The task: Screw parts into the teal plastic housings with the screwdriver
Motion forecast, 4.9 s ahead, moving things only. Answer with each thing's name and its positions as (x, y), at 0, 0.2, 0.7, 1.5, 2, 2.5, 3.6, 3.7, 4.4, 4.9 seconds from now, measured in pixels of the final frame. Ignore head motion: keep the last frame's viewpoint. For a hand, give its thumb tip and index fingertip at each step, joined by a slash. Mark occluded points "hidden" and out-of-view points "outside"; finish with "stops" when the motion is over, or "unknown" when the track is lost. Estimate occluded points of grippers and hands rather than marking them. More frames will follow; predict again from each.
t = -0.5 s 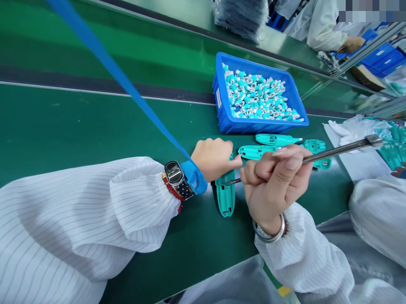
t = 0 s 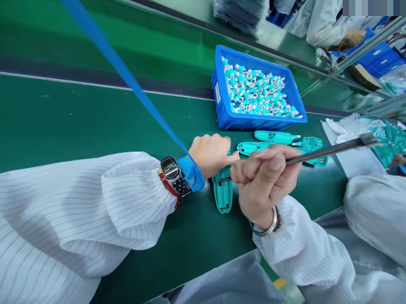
metal screwdriver rod: (304, 157) (308, 169) (325, 231) (310, 215) (327, 198) (308, 193) (248, 100) (244, 93) (253, 88) (268, 92)
teal plastic housing: (223, 185) (222, 180) (227, 178) (230, 179) (230, 180) (230, 174) (216, 170) (209, 166) (195, 158) (202, 158)
left hand: (238, 153)/(222, 152) (237, 152)/(221, 151) (237, 151)/(222, 150) (237, 151)/(222, 151) (298, 192)/(289, 185) (246, 161)/(237, 161) (244, 147)/(230, 148) (243, 150)/(230, 149) (250, 165)/(227, 164) (260, 176)/(226, 174)
right hand: (275, 159)/(261, 160) (290, 170)/(276, 172) (295, 219)/(283, 221) (295, 208)/(280, 208) (315, 159)/(313, 157) (305, 166)/(308, 161) (246, 108)/(250, 99) (244, 106)/(248, 99) (257, 98)/(249, 93) (271, 110)/(245, 120)

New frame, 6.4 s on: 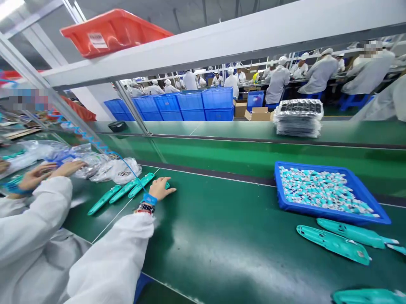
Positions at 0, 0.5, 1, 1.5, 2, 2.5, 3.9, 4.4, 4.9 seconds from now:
metal screwdriver rod: (334, 242) (397, 261) (306, 216) (300, 216) (297, 217) (301, 220) (307, 219) stops
teal plastic housing: (161, 186) (195, 201) (268, 229) (265, 224) (264, 224) (261, 222) (259, 221) stops
left hand: (178, 189)/(176, 181) (206, 191)/(203, 186) (274, 208)/(268, 211) (277, 208)/(271, 211) (279, 210)/(272, 212) (280, 210)/(274, 214) stops

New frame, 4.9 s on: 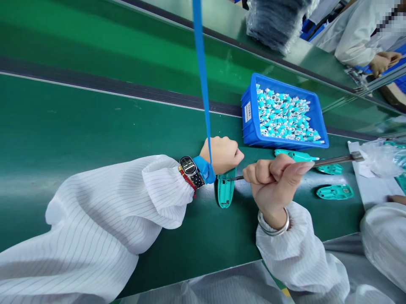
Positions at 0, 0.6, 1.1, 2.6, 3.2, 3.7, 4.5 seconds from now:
metal screwdriver rod: (298, 167) (318, 184) (303, 220) (275, 118) (307, 271) (305, 235) (268, 222)
teal plastic housing: (226, 183) (228, 184) (227, 184) (235, 203) (264, 254) (261, 247) (241, 236)
small teal and white part: hidden hidden hidden hidden (308, 288) (298, 275) (272, 256)
left hand: (237, 150)/(229, 155) (238, 149)/(229, 154) (239, 149)/(231, 153) (249, 157)/(239, 159) outside/(254, 269) (288, 293)/(244, 251) (245, 262)/(229, 240)
right hand: (308, 161)/(279, 182) (324, 183)/(288, 200) (318, 220)/(281, 226) (273, 113)/(273, 115) (295, 265)/(292, 267) (283, 277)/(282, 247) (262, 269)/(248, 233)

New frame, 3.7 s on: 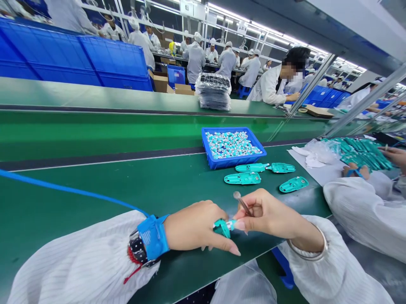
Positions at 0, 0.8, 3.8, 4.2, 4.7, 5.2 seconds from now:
metal screwdriver rod: (246, 208) (236, 218) hidden (297, 149) (265, 145) (263, 152)
teal plastic housing: (222, 228) (212, 240) (286, 173) stops
teal plastic housing: hidden hidden hidden (185, 214) (199, 202) (201, 198)
small teal and white part: (232, 225) (227, 234) hidden hidden (297, 176) (297, 176)
left hand: (246, 256)/(218, 244) (231, 265)/(216, 251) (119, 185)/(113, 181) (211, 189)/(198, 191) (214, 174)/(203, 184) (212, 171)/(203, 182)
right hand: (233, 238)/(240, 226) (232, 251)/(227, 236) unknown

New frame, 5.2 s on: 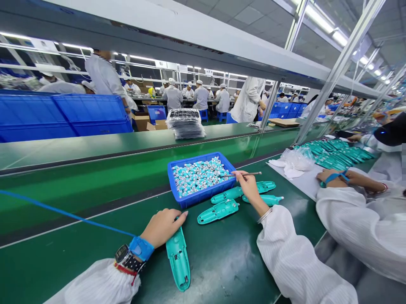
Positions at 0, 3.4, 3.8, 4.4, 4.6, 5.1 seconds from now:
metal screwdriver rod: (241, 175) (231, 168) (236, 189) (225, 208) (209, 226) (198, 226)
teal plastic housing: (178, 253) hidden hidden (201, 248) (198, 266) (198, 266)
right hand: (235, 171)/(233, 172) (228, 171)/(228, 172) (242, 177)/(234, 186) (231, 198)/(226, 222) (215, 210)/(209, 236) (206, 208)/(197, 231)

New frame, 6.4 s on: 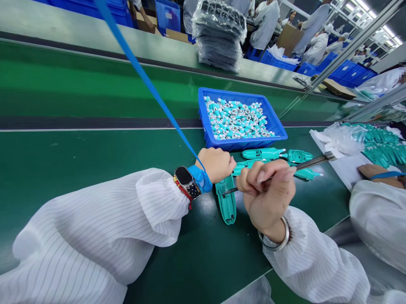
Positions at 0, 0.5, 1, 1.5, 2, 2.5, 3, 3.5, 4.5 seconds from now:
metal screwdriver rod: (279, 174) (288, 173) (227, 189) (225, 189) (228, 185) (227, 189) (228, 191) (223, 191) (259, 173)
right hand: (288, 167)/(262, 186) (296, 166)/(272, 184) (222, 196)/(225, 201) (223, 193)/(231, 200) (227, 191)/(228, 194) (225, 194)/(227, 197) (226, 193)/(227, 196) (227, 195)/(228, 199) (255, 170)/(257, 184)

